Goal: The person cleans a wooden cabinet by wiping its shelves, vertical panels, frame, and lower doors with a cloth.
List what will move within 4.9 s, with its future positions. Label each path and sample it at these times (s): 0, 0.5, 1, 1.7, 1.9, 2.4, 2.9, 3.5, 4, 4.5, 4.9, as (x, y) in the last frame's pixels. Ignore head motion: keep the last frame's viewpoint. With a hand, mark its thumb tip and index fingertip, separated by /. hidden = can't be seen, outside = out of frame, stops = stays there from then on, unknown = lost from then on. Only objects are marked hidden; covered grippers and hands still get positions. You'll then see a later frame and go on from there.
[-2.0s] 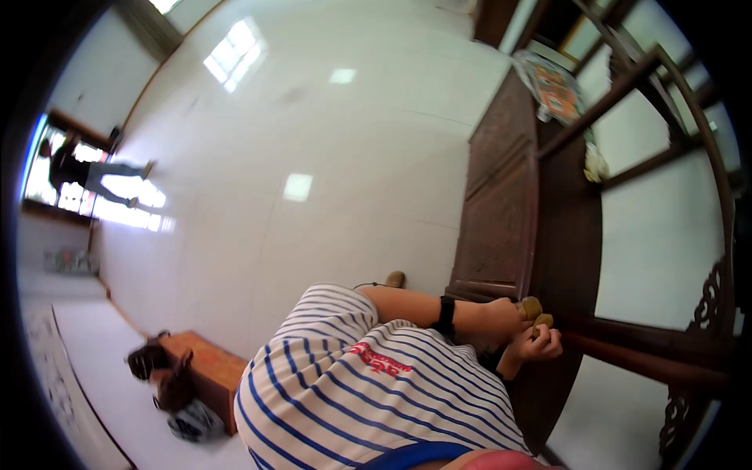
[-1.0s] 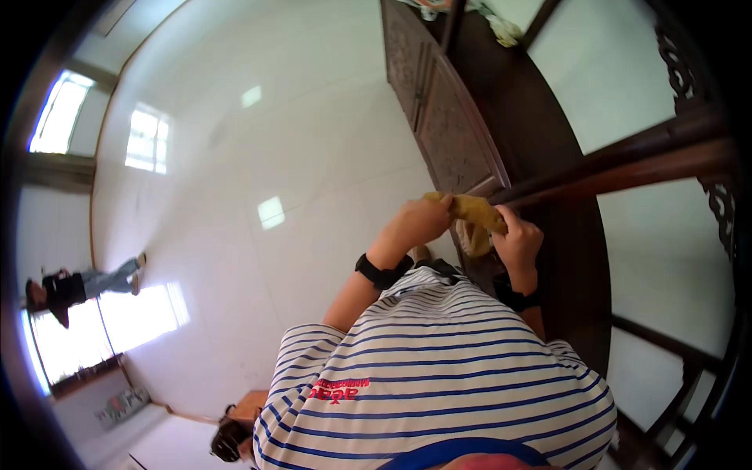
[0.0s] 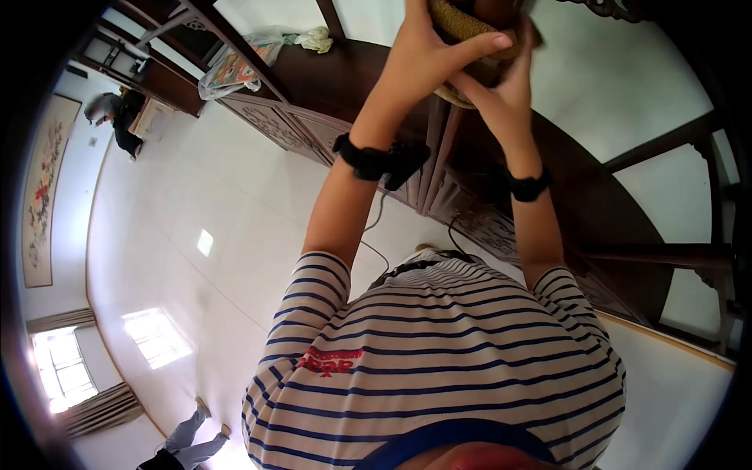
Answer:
mustard-yellow cloth: (472, 35) (474, 50) (468, 83) (446, 145) (446, 150) (445, 164) (434, 218) (509, 288) (526, 302) (522, 315) (508, 316)
carved dark wooden cabinet door: (476, 214) (476, 214) (476, 214) (476, 214) (476, 214) (476, 214) (476, 214) (476, 214) (476, 214) (476, 214) (492, 266)
left hand: (496, 36)/outside (484, 26)/(469, 5) (467, 66)/(460, 54) (449, 139)/(440, 121) (452, 145)/(439, 121) (441, 160)/(423, 135) (421, 212)/(423, 213) (466, 270)/(473, 275) (500, 321)/(500, 315) (500, 341)/(496, 335) (473, 335)/(476, 325)
right hand: (455, 64)/(529, 21) (453, 60)/(495, 37) (443, 94)/(486, 66) (447, 160)/(465, 141) (449, 173)/(463, 157) (447, 194)/(457, 183) (454, 231)/(452, 220) (531, 283)/(537, 273) (555, 282)/(570, 259) (551, 279)/(571, 260) (541, 298)/(564, 276)

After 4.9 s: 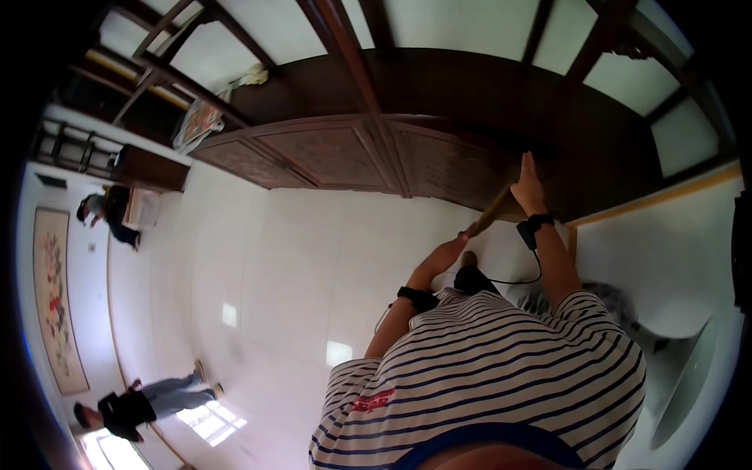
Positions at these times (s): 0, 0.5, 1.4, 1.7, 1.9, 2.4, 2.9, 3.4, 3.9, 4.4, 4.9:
mustard-yellow cloth: (493, 211) (473, 233) (419, 224) (427, 221) (420, 192) (404, 152) (422, 196) (396, 222) (360, 219) (385, 148) (376, 144)
carved dark wooden cabinet door: (452, 170) (422, 172) (409, 220) (414, 214) (423, 218) (420, 214) (423, 216) (396, 229) (364, 224) (361, 212) (358, 217)
left hand: (465, 238)/(469, 235) (420, 230)/(417, 215) (429, 254)/(426, 246) (435, 251)/(431, 236) (429, 219)/(417, 197) (416, 163)/(391, 145) (433, 210)/(407, 193) (409, 242)/(385, 216) (363, 232)/(347, 209) (378, 178)/(361, 162) (378, 161)/(358, 150)
right hand: (517, 184)/(526, 154) (504, 219)/(493, 203) (427, 237)/(431, 213) (431, 232)/(432, 209) (421, 203)/(427, 185) (402, 159)/(407, 149) (423, 201)/(430, 187) (399, 230)/(407, 219) (367, 232)/(377, 220) (390, 127)/(382, 122) (381, 128)/(380, 126)

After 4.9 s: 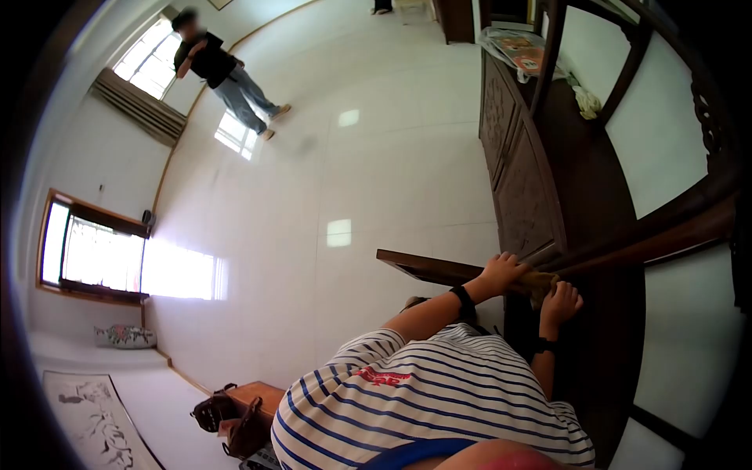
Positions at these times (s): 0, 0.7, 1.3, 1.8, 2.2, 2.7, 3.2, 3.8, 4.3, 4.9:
mustard-yellow cloth: (537, 283) (528, 279) (436, 269) (439, 227) (425, 247) (413, 242) (406, 229) (392, 211) (405, 223) (413, 206)
carved dark wooden cabinet door: (458, 274) (455, 284) (461, 270) (461, 270) (461, 270) (441, 251) (429, 241) (418, 246) (424, 239) (431, 224)
left hand: (518, 289)/(528, 265) (514, 282)/(523, 263) (396, 248)/(401, 243) (365, 236)/(379, 221) (442, 258)/(444, 228) (428, 253)/(421, 238) (399, 240)/(398, 223) (391, 227)/(393, 220) (397, 233)/(402, 216) (404, 210)/(409, 194)
right hand: (555, 284)/(557, 283) (541, 277)/(542, 276) (461, 273)/(460, 260) (461, 261)/(457, 239) (444, 257)/(446, 229) (434, 255)/(437, 242) (402, 236)/(404, 220) (402, 233)/(400, 214) (407, 234)/(403, 216) (414, 209)/(413, 195)

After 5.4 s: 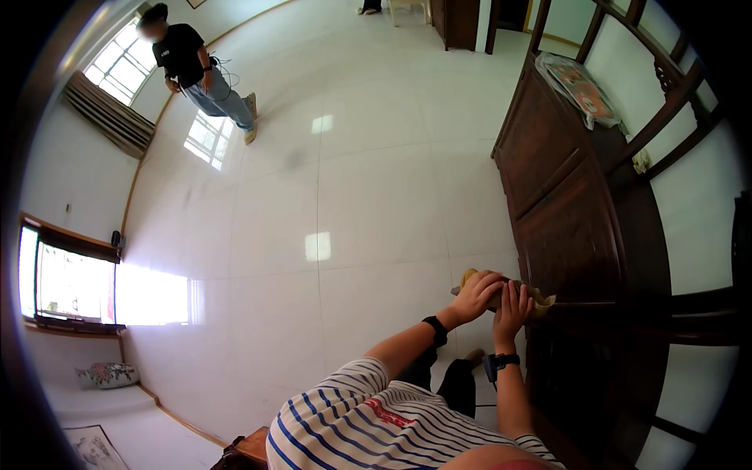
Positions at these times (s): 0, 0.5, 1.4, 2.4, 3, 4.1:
mustard-yellow cloth: (505, 294) (512, 287) (480, 280) (494, 267) (500, 265) (502, 262)
carved dark wooden cabinet door: (525, 313) (547, 307) (511, 283) (521, 276) (529, 284) (548, 276)
left hand: (493, 297)/(499, 277) (494, 285)/(483, 258) (479, 275)/(480, 263) (494, 262)/(491, 252) (495, 259)/(496, 251) (490, 259)/(490, 245)
right hand: (503, 299)/(504, 283) (504, 294)/(497, 284) (466, 289)/(458, 290) (491, 272)/(493, 266) (497, 272)/(501, 267) (499, 271)/(499, 269)

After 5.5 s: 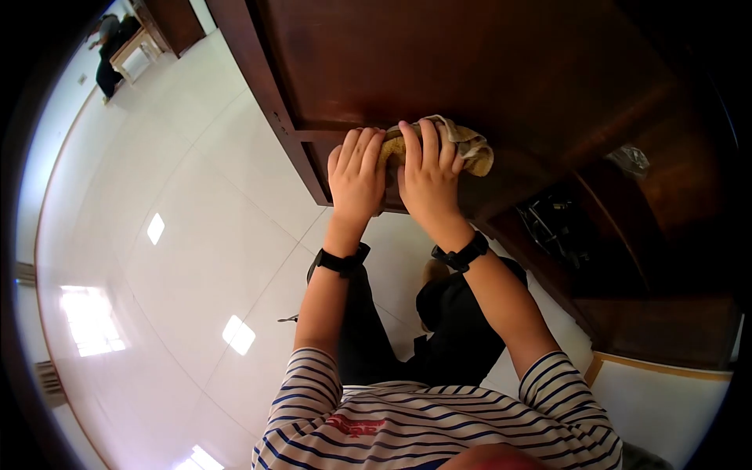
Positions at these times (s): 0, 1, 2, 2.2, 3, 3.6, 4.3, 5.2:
mustard-yellow cloth: (435, 145) (421, 165) (320, 185) (337, 165) (348, 163) (347, 166) (325, 164) (288, 149)
carved dark wooden cabinet door: (441, 82) (421, 102) (398, 129) (404, 129) (426, 105) (445, 97) (408, 129) (409, 130)
left hand: (379, 154)/(380, 132) (378, 214)/(373, 187) (251, 196)/(226, 166) (278, 166)/(258, 122) (288, 152)/(276, 120) (288, 157)/(272, 123) (282, 151)/(278, 129) (227, 150)/(238, 130)
right hand: (409, 161)/(403, 128) (402, 172)/(381, 153) (385, 174)/(354, 174) (377, 167)/(352, 158) (372, 169)/(352, 154) (370, 177)/(359, 164) (341, 165)/(343, 162) (309, 166)/(308, 158)

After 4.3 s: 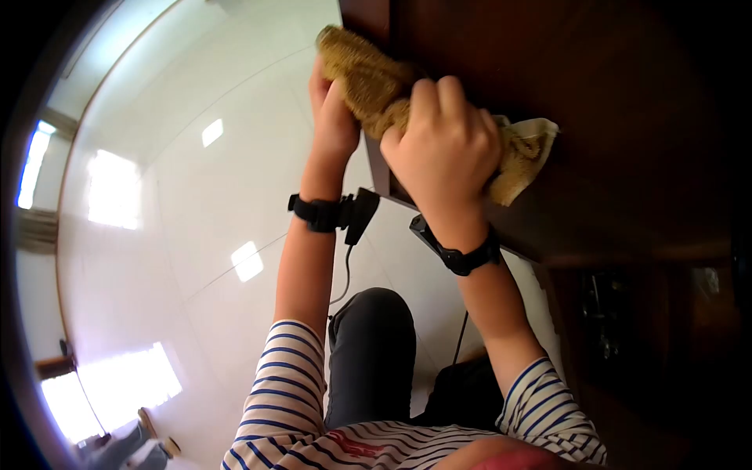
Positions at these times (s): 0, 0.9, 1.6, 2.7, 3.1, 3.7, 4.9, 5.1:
mustard-yellow cloth: (399, 106) (359, 70) (367, 100) (367, 141) (366, 145) (366, 142) (374, 159) (379, 154)
carved dark wooden cabinet door: (529, 106) (506, 102) (497, 108) (479, 95) (479, 93) (455, 87) (453, 99) (453, 99)
left hand: (351, 70)/(357, 44) (284, 47)/(308, 31) (324, 64)/(321, 31) (342, 107)/(346, 88) (340, 110)/(342, 95) (337, 117)/(339, 99) (331, 152)/(344, 146) (341, 147)/(354, 145)
right hand: (420, 116)/(424, 112) (378, 96)/(380, 86) (390, 121)/(391, 87) (381, 168)/(377, 148) (384, 173)/(376, 154) (377, 172)/(373, 159) (391, 153)/(386, 132) (395, 151)/(391, 130)

